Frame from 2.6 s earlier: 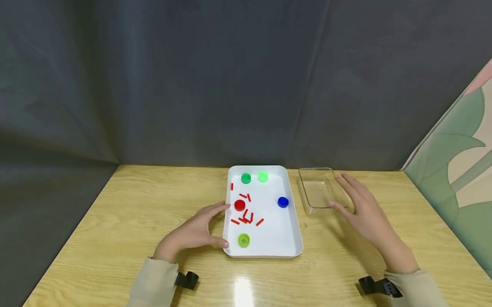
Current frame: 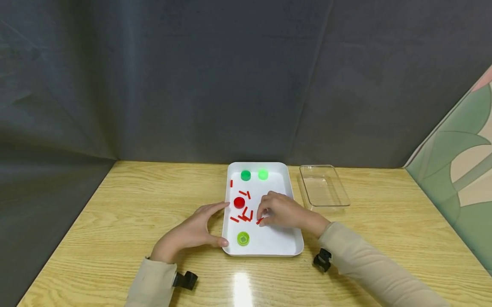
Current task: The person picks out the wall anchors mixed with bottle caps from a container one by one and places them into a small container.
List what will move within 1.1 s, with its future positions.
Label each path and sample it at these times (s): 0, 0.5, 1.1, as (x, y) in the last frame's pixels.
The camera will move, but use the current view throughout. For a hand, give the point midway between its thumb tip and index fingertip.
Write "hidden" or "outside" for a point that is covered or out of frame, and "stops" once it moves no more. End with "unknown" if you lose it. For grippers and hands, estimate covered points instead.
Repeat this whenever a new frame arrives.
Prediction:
red wall anchor: (260, 221) (259, 217) (269, 203)
right hand: (265, 224) (265, 219) (275, 205)

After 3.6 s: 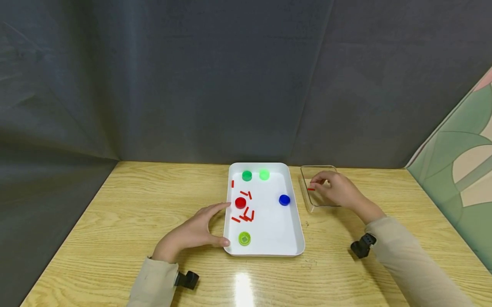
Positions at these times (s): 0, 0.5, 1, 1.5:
red wall anchor: (311, 189) (317, 190) (323, 191) (330, 192)
right hand: (316, 185) (316, 184) (307, 187) (291, 194)

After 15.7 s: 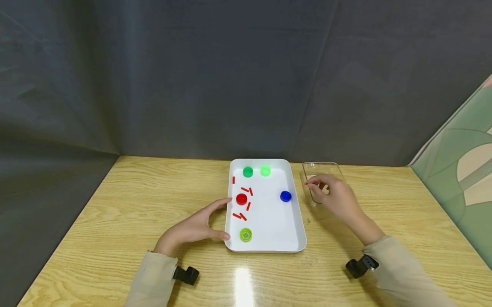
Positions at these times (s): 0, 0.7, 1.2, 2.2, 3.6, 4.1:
red wall anchor: (307, 183) (318, 189) (318, 206) stops
right hand: (314, 185) (325, 191) (326, 192) (304, 194) (255, 209) (249, 215)

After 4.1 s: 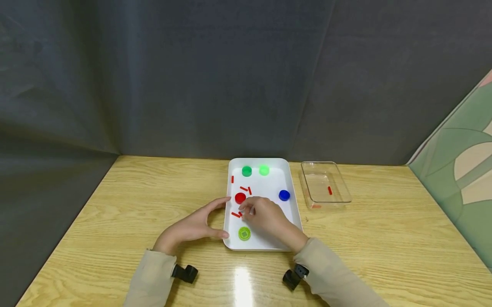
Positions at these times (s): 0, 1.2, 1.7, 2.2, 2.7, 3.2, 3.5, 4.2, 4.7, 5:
red wall anchor: (241, 214) (243, 214) (243, 213) (248, 212) (260, 206) (276, 200) (287, 195) (307, 187) (317, 185) (320, 186)
right hand: (248, 214) (248, 216) (248, 215) (252, 215) (264, 210) (280, 203) (291, 199) (311, 189) (320, 187) (324, 188)

